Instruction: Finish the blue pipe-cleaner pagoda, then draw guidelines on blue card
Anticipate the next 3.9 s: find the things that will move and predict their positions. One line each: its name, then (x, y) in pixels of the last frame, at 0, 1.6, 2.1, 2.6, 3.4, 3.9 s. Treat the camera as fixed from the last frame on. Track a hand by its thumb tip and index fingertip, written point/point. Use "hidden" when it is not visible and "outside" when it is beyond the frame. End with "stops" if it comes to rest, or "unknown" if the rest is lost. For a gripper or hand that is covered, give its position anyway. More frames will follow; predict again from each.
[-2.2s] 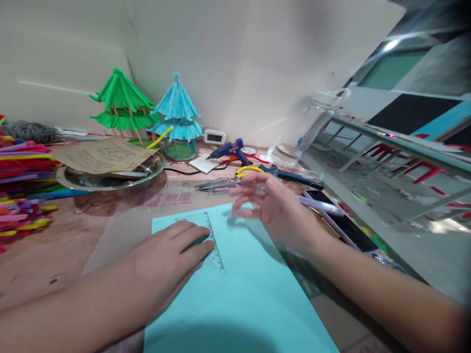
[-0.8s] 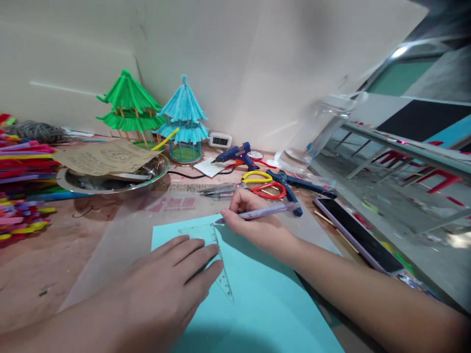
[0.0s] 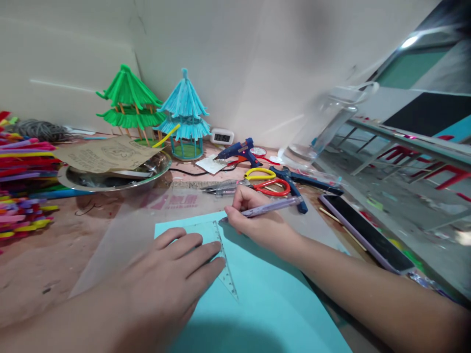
purple pen: (262, 210) (271, 219) (271, 219) (271, 219) (275, 218) (265, 225)
left hand: (206, 275)/(224, 267) (195, 290)/(220, 268) (203, 291)/(221, 266) (203, 287)/(222, 266) (205, 286)/(222, 265) (207, 287)/(222, 268)
right hand: (226, 210)/(238, 213) (229, 228)/(246, 232) (229, 229)/(246, 231) (228, 228)/(245, 231) (227, 211)/(226, 225) (226, 216)/(223, 209)

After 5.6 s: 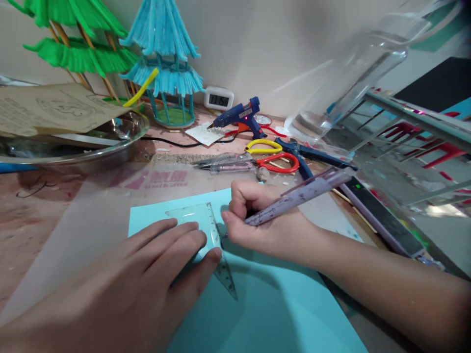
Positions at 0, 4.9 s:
purple pen: (288, 203) (380, 91)
right hand: (223, 219)/(246, 221) (444, 32)/(349, 134)

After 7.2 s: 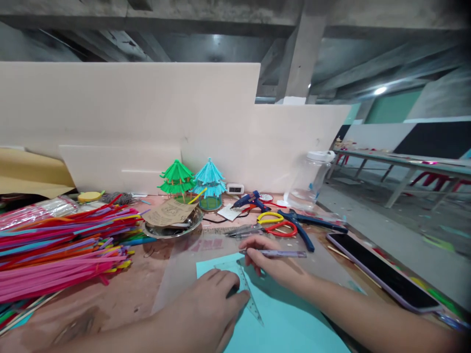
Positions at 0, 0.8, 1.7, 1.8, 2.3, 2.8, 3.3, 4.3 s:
right hand: (244, 252)/(241, 252) (244, 252)/(248, 259) (244, 249)/(246, 255) (245, 248)/(246, 255) (248, 253)/(245, 249) (248, 246)/(248, 253) (248, 246)/(247, 252) (246, 252)/(251, 256)

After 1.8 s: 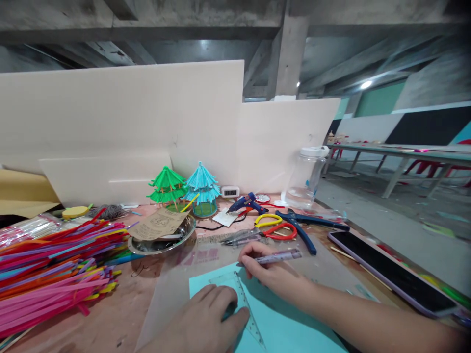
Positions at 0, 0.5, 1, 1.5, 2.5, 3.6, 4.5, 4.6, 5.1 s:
left hand: (228, 336)/(244, 315) (224, 334)/(245, 317) (232, 341)/(245, 322) (227, 335)/(245, 318) (224, 344)/(246, 322) (235, 352)/(248, 320) outside/(248, 322) outside/(248, 322) (236, 352)/(249, 320)
right hand: (241, 258)/(243, 265) (245, 263)/(241, 258) (243, 256)/(245, 263) (244, 256)/(243, 262) (243, 261)/(248, 266) (245, 266)/(256, 274) (245, 259)/(255, 268) (244, 258)/(251, 267) (243, 263)/(248, 265)

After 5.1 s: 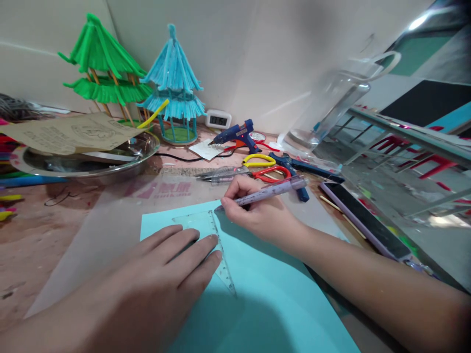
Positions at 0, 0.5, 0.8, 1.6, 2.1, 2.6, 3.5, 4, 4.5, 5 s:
purple pen: (262, 195) (259, 196) (259, 196) (270, 203) (275, 211) (275, 211) (274, 211) (275, 210) (274, 207) (273, 206)
left hand: (199, 289)/(219, 260) (199, 287)/(217, 261) (199, 289)/(218, 260) (188, 277)/(219, 262) (193, 282)/(217, 262) (192, 285)/(218, 259) (201, 283)/(220, 252) (192, 283)/(218, 259) (196, 283)/(219, 260) (199, 287)/(218, 261)
right hand: (223, 203)/(231, 206) (222, 203)/(229, 208) (222, 203)/(228, 207) (228, 218)/(238, 221) (228, 230)/(240, 233) (228, 230)/(239, 234) (228, 232)/(241, 234) (230, 232)/(241, 234) (227, 224)/(237, 227) (227, 211)/(233, 211)

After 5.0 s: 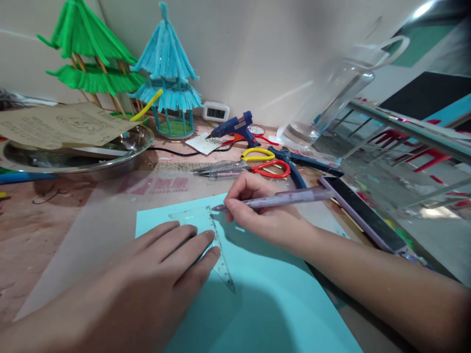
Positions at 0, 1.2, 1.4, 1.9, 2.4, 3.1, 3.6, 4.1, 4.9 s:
purple pen: (272, 201) (269, 203) (269, 202) (269, 198) (260, 193) stops
left hand: (197, 284)/(217, 257) (192, 288)/(215, 255) (193, 290)/(217, 257) (196, 290)/(216, 258) (197, 286)/(217, 257) (200, 285)/(215, 258) (206, 276)/(214, 255) unknown
right hand: (225, 206)/(232, 206) (224, 218)/(241, 223) (225, 217)/(241, 223) (223, 201)/(221, 203) stops

